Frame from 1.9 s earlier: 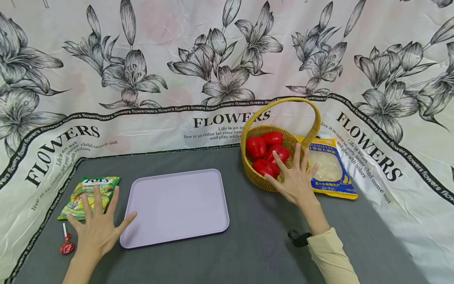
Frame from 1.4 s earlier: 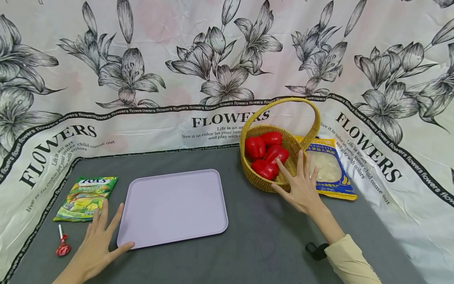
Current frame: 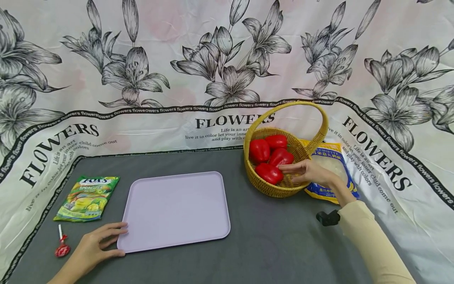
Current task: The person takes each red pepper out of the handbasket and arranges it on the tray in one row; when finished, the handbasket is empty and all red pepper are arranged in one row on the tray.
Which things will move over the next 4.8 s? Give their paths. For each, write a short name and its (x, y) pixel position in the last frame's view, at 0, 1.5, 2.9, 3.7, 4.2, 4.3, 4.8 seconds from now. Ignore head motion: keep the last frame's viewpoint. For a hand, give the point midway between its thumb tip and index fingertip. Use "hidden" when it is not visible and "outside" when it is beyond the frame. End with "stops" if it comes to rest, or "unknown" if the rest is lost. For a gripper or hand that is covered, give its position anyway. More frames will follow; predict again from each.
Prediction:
red bell pepper: (270, 174) (265, 169) (266, 168) (269, 166) (271, 164) (269, 163) (256, 163)
right hand: (287, 174) (274, 168) (272, 166) (277, 162) (277, 158) (276, 158) (264, 157)

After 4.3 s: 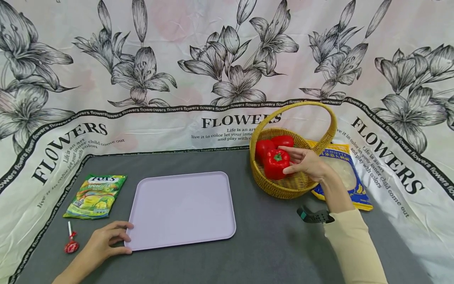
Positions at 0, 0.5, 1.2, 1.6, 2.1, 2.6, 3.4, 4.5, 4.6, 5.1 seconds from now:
red bell pepper: (276, 164) (263, 163) (231, 166) (221, 169) (210, 169) (188, 169) (156, 176) (146, 177) stops
right hand: (283, 158) (270, 158) (239, 160) (229, 163) (217, 164) (195, 164) (165, 170) (153, 173) stops

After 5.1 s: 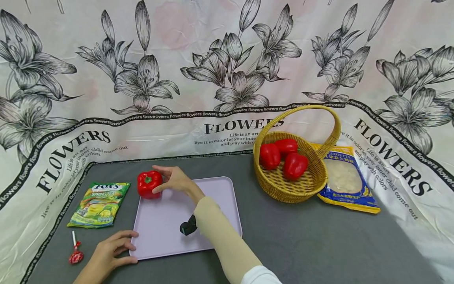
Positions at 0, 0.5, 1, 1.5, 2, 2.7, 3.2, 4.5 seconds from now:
right hand: (158, 177) (176, 173) (212, 169) (266, 166) (305, 160) (306, 154) (297, 160) (295, 164)

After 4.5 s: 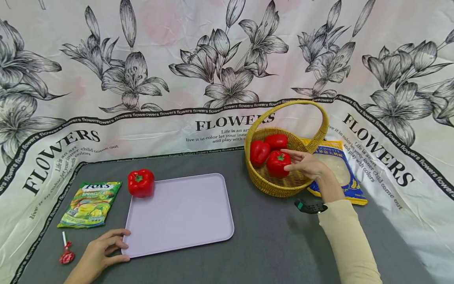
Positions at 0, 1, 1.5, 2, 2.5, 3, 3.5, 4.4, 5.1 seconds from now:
red bell pepper: (278, 164) (265, 165) (238, 168) (213, 172) (201, 174) (184, 175) (177, 179) (168, 179) (165, 179)
right hand: (285, 159) (271, 157) (246, 161) (220, 165) (209, 169) (192, 170) (184, 174) (175, 174) (171, 174)

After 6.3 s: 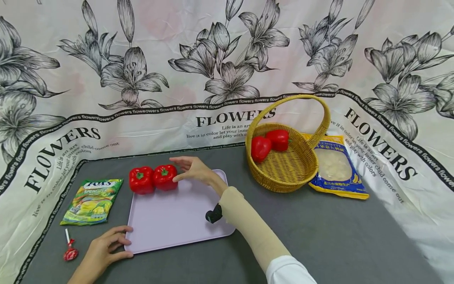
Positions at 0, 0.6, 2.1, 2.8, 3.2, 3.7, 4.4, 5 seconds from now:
red bell pepper: (260, 148) (260, 148) (261, 158) (264, 159) (270, 160) (271, 158) (253, 160) (222, 167)
right hand: (177, 168) (211, 160) (268, 146) (268, 155) (274, 156) (274, 153) (258, 154) (227, 161)

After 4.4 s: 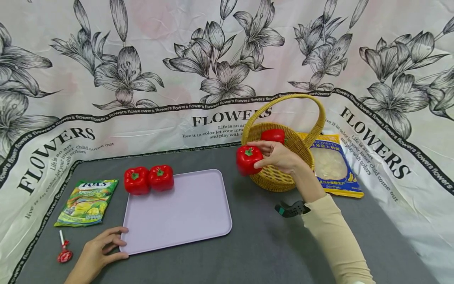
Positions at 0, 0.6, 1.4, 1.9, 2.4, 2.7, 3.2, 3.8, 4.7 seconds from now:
red bell pepper: (249, 159) (218, 167) (189, 171) (185, 173) stops
red bell pepper: (273, 136) (273, 136) (273, 136) (273, 136) (273, 136) (273, 136) (273, 136) (272, 139) (257, 141)
right hand: (253, 153) (222, 161) (194, 166) (189, 168) (189, 167) (198, 163) (256, 152) (285, 144) (272, 138)

